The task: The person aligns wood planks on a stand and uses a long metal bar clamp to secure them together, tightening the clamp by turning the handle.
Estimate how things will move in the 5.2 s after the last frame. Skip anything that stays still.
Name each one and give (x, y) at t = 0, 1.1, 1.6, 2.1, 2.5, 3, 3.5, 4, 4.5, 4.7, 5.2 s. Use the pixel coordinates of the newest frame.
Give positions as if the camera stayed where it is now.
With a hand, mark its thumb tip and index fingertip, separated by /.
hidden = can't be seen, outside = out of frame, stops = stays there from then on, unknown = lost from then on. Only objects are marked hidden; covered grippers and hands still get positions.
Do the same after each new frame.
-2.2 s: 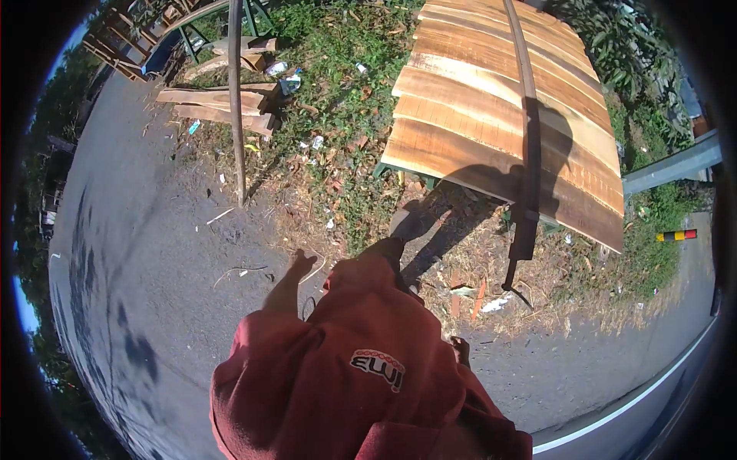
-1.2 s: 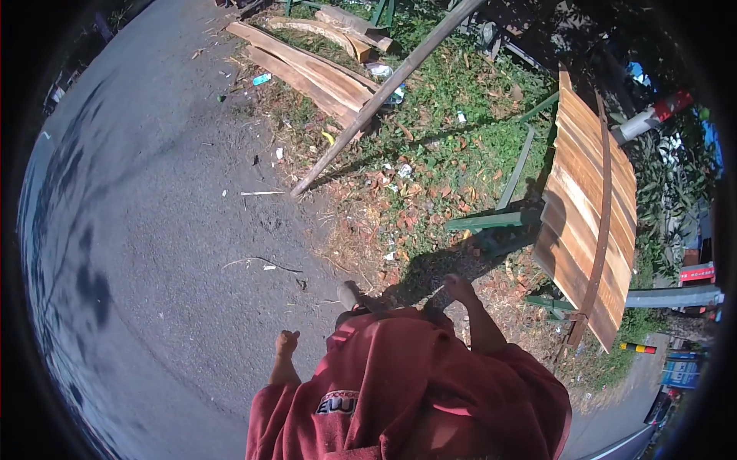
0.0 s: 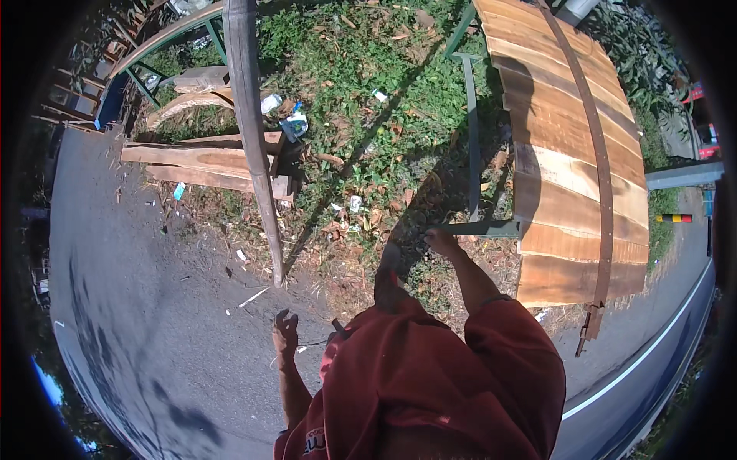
thin wooden strip: hidden hidden hidden hidden hidden (394, 124) (404, 115) (422, 93) (457, 55) (460, 43) (453, 24)
left hand: (294, 318)/(288, 313) (290, 295)/(287, 295) (319, 204)/(318, 203) (357, 152)/(359, 155) (366, 127)/(360, 133) (376, 129)/(369, 132) (385, 116)/(383, 123) (412, 73)/(409, 79) (451, 28)/(456, 33) (451, 7)/(458, 13) outside/(450, 4)
right hand: (423, 238)/(425, 232) (431, 239)/(434, 238) (429, 245)/(432, 243) (439, 150)/(441, 153) (429, 139)/(430, 138) (422, 143)/(424, 140) (442, 148)/(450, 153) (484, 172)/(491, 167) (507, 189)/(518, 184) (490, 176)/(502, 171) (467, 91)/(481, 84)

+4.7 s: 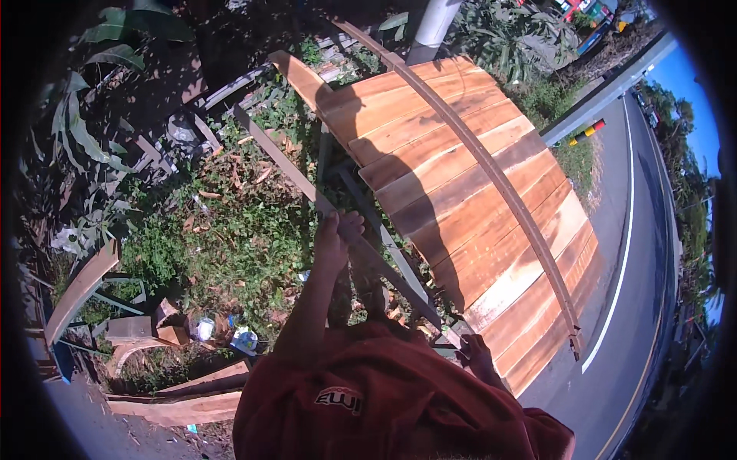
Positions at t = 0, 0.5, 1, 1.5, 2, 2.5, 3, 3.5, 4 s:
thin wooden strip: (363, 246) (351, 249) (331, 221) (330, 191) (319, 187) (308, 138) (297, 140) (313, 130) (331, 141)
left hand: (331, 212)/(342, 211) (313, 207)/(327, 207) (290, 182)/(297, 183) (273, 139)/(274, 143) (279, 90)/(279, 99) (278, 71)/(286, 81) (283, 71)/(294, 80) (284, 63)/(294, 73) (299, 58)/(299, 68)
right hand: (456, 352)/(462, 339) (410, 326)/(417, 308) (376, 274)/(380, 264) (358, 233)/(358, 221) (335, 230)/(342, 232) (314, 175)/(322, 180) (286, 178)/(300, 186) (292, 156)/(301, 166) (326, 156)/(329, 159)

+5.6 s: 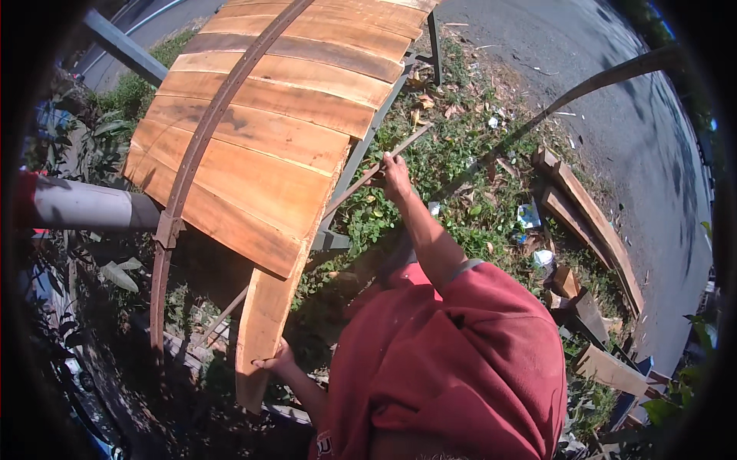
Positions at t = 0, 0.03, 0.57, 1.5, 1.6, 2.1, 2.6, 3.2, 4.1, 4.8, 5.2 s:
thin wooden strip: (330, 207) (331, 207) (343, 187) (351, 160) (361, 154) (372, 140) (357, 159) (348, 180) hidden hidden hidden
left hand: (250, 362)/(253, 337) (250, 362)/(253, 338) (245, 353)/(250, 332) (258, 341)/(253, 330) (256, 344)/(261, 327) (304, 293)/(296, 291) (288, 284)/(284, 282) (370, 260)/(358, 253) (492, 30)/(486, 28) outside/(446, 5) outside
right hand: (386, 151)/(384, 156) (386, 150)/(384, 155) (379, 139)/(376, 144) (368, 136)/(363, 138) (367, 140)/(362, 141) (357, 148)/(356, 150) (356, 152)/(355, 153) (483, 160)/(480, 163) (527, 149)/(526, 151) (511, 35)/(511, 38) outside/(487, 1)

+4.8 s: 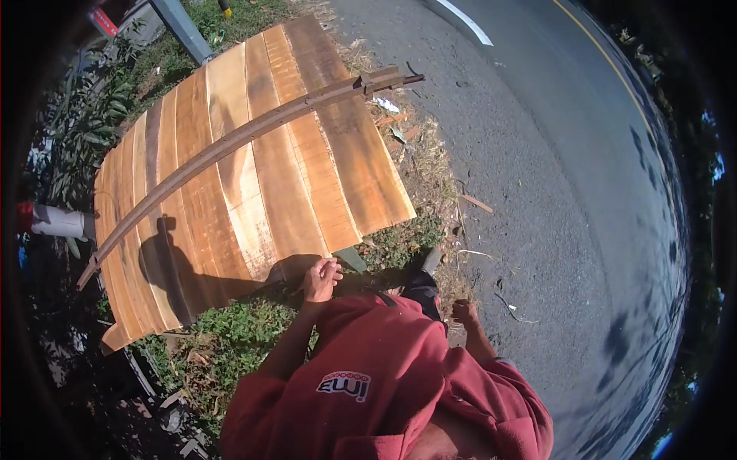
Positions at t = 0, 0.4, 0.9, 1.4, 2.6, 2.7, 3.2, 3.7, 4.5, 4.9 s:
long metal bar clamp with crank handle: (193, 166) (193, 166) (193, 166) (237, 116) (219, 140) (225, 130) (241, 108) (240, 152) (236, 127) (244, 117)
left hand: (333, 261)/(334, 260) (381, 217)/(376, 214) (391, 164)/(385, 162) (396, 96)/(383, 69) (390, 104)/(378, 92) (391, 103)/(379, 90) (386, 101)/(379, 89) (390, 100)/(384, 92) (386, 103)/(375, 94) (391, 102)/(376, 90)
right hand: (452, 303)/(453, 301) (499, 229)/(497, 227) (483, 216)/(481, 217) (447, 104)/(442, 90) (435, 130)/(435, 128) (444, 113)/(442, 105) (424, 35)/(423, 33) (391, 91)/(397, 94) (399, 82)/(389, 94) (419, 79)/(403, 91)

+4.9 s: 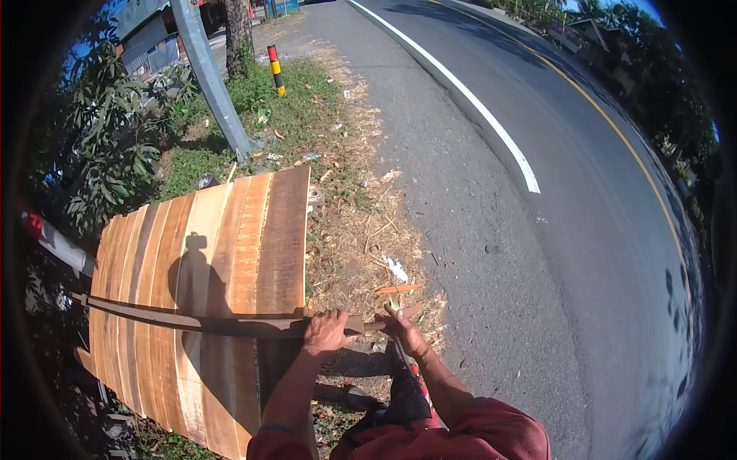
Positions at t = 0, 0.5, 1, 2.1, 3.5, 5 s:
left hand: (354, 338)/(343, 317) (364, 335)/(351, 311) (367, 335)/(351, 317) (373, 335)/(357, 319) (379, 335)/(363, 310) (374, 333)/(358, 317)
right hand: (402, 312)/(384, 312) (410, 376)/(400, 361) (383, 245)/(392, 250) (396, 265)/(391, 267) (396, 292)/(388, 297) (420, 380)/(403, 356)

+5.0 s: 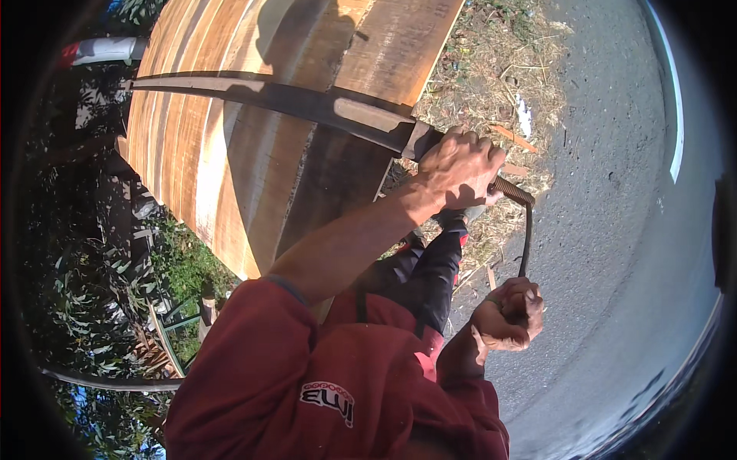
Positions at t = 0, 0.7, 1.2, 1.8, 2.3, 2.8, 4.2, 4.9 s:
long metal bar clamp with crank handle: (236, 89) (240, 71) (231, 58) stops
left hand: (495, 195)/(488, 158) (467, 181)/(464, 147) (287, 292)/(286, 291) (243, 241)/(248, 239) (202, 217)/(214, 219) (195, 203)/(208, 198) (202, 207)/(211, 203) (195, 198)/(200, 189)
right hand: (524, 337)/(529, 282) (542, 222)/(558, 179) (395, 268)/(372, 235) (339, 316)/(324, 292) (315, 322)/(309, 295) (230, 261)/(221, 239) (177, 186)/(169, 175) (176, 177)/(169, 167)

